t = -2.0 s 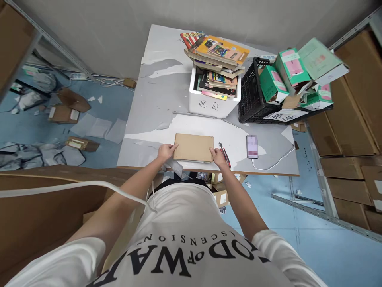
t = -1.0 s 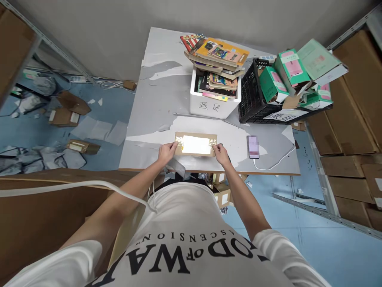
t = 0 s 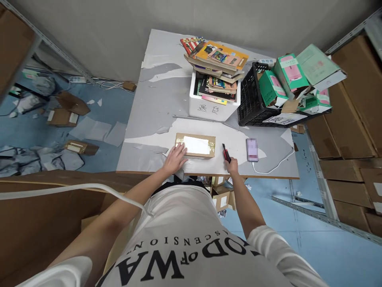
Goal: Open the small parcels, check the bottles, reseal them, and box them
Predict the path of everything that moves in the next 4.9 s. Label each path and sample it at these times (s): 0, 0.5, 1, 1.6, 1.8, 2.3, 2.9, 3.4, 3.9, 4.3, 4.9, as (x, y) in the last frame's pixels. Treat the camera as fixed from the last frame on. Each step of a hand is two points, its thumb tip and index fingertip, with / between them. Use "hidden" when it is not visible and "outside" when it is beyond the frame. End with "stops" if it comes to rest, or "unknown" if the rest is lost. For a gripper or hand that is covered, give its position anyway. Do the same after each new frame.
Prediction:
red and black utility knife: (226, 155) (193, 146) (191, 144) (228, 152) (234, 155) (227, 159) (226, 158) (227, 165) (234, 165) (224, 155) (216, 133)
left hand: (187, 159)/(188, 149) (189, 164)/(192, 154) (189, 164)/(192, 153) (187, 160)/(195, 154) (186, 160)/(194, 154) (196, 160)/(196, 137) (197, 160)/(195, 137) (198, 160)/(195, 137) (196, 147)/(190, 130) (182, 139)/(182, 136) (188, 169)/(184, 166)
right hand: (227, 160)/(228, 158) (198, 149)/(187, 143) (199, 147)/(186, 143) (238, 156)/(223, 151) (246, 159)/(231, 153) (227, 162)/(228, 154) (226, 163)/(227, 154) (227, 171)/(226, 161) (233, 168)/(231, 164) (224, 153)/(223, 154) (216, 133)/(214, 133)

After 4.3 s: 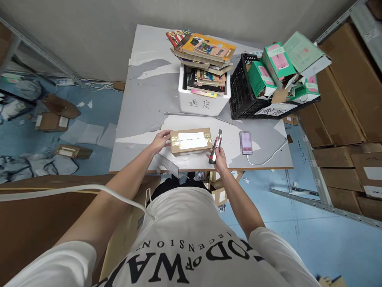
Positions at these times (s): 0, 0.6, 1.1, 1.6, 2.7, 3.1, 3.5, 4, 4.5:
small brown cardboard parcel: (192, 140) (191, 145) (192, 146) (191, 140) (185, 139) stops
red and black utility knife: (215, 147) (196, 122) (201, 158) (203, 143) (198, 139) (199, 136) (199, 137) (198, 147) (214, 152)
left hand: (173, 135)/(173, 133) (180, 164)/(176, 162) (186, 123)/(186, 118) (174, 127)/(174, 127) (183, 153)/(180, 127) (184, 153)/(180, 127) (183, 152)/(180, 128) stops
right hand: (216, 146)/(215, 147) (206, 127)/(206, 127) (208, 168)/(206, 165) (213, 149)/(214, 148) (207, 155)/(210, 146) (209, 152)/(213, 143) (212, 154)/(211, 143) (211, 163)/(210, 152) (223, 161)/(229, 153)

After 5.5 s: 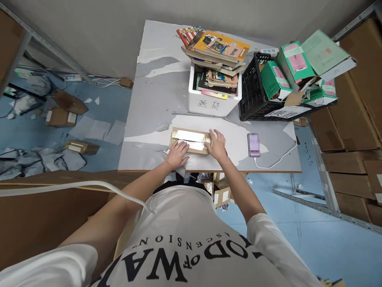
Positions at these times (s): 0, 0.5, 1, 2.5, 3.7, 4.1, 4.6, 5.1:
crumpled white packing paper: hidden hidden (178, 144) (178, 144) (176, 146) (185, 147) (169, 144) (165, 141)
left hand: (189, 157)/(191, 146) (189, 158)/(191, 145) (188, 159)/(190, 145) (172, 149)/(179, 132) (180, 148)/(179, 138) (186, 154)/(185, 147) (171, 148)/(174, 140) (167, 145)/(171, 137)
right hand: (206, 142)/(210, 130) (202, 139)/(196, 132) (202, 125)/(204, 125) (200, 158)/(195, 152) (198, 160)/(196, 150) (197, 142)/(195, 143) (200, 142)/(198, 142) (202, 140)/(197, 140)

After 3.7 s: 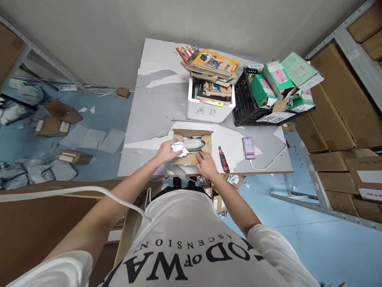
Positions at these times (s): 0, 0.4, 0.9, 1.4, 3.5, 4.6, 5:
crumpled white packing paper: (181, 147) (188, 149) (174, 146) (170, 145) (185, 142) (156, 135) (150, 142)
left hand: (182, 152)/(180, 143) (187, 158)/(185, 151) (172, 152)/(175, 144) (168, 150)/(172, 142) (187, 141)/(185, 140) (150, 135)/(146, 131) (146, 141)/(142, 139)
right hand: (198, 163)/(196, 154) (196, 146)/(194, 147) (199, 146)/(197, 147) (201, 144)/(196, 144) (198, 142)/(195, 142) (180, 134)/(179, 131) (193, 146)/(191, 144)

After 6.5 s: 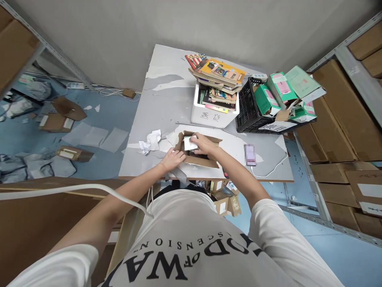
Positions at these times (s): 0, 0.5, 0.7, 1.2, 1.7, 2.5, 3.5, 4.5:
small brown cardboard parcel: (199, 149) (194, 130) (194, 124) stops
green and white bottle box: (195, 144) (229, 131) (217, 148) (198, 155) (201, 155) (204, 154) (201, 155) (198, 146)
left hand: (181, 157)/(182, 160) (182, 135)/(184, 139) (179, 133)/(181, 136) (192, 166)/(193, 145) (200, 163)/(195, 149) (199, 154)/(202, 145) (202, 163)/(199, 147) (197, 155)/(188, 138)
right hand: (195, 152)/(190, 143) (233, 143)/(244, 129) (219, 160)/(226, 149) (200, 163)/(200, 155) (211, 155)/(207, 148) (209, 162)/(204, 162) (201, 158)/(200, 150) (226, 165)/(222, 157)

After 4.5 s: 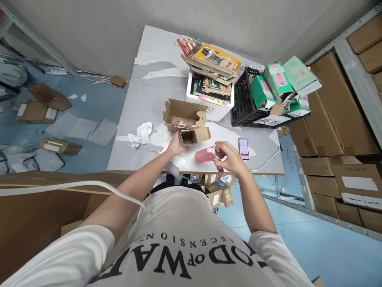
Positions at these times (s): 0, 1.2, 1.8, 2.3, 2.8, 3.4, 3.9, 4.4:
pink bottle: (206, 155) (199, 148) (201, 150) (200, 147) (204, 144) (213, 151) (215, 152) (208, 152)
left hand: (189, 148)/(181, 130) (182, 165)/(198, 166) (183, 171)/(188, 161) (194, 177)/(185, 157) (196, 171)/(195, 156) (199, 167)/(202, 162) (207, 176)/(199, 163) (201, 176)/(197, 162)
right hand: (218, 159)/(214, 151) (217, 130)/(218, 125) (220, 135)/(217, 120) (213, 130)/(211, 119) (218, 128)/(214, 117) (234, 135)/(224, 125) (238, 137)/(226, 124) (224, 133)/(217, 124)

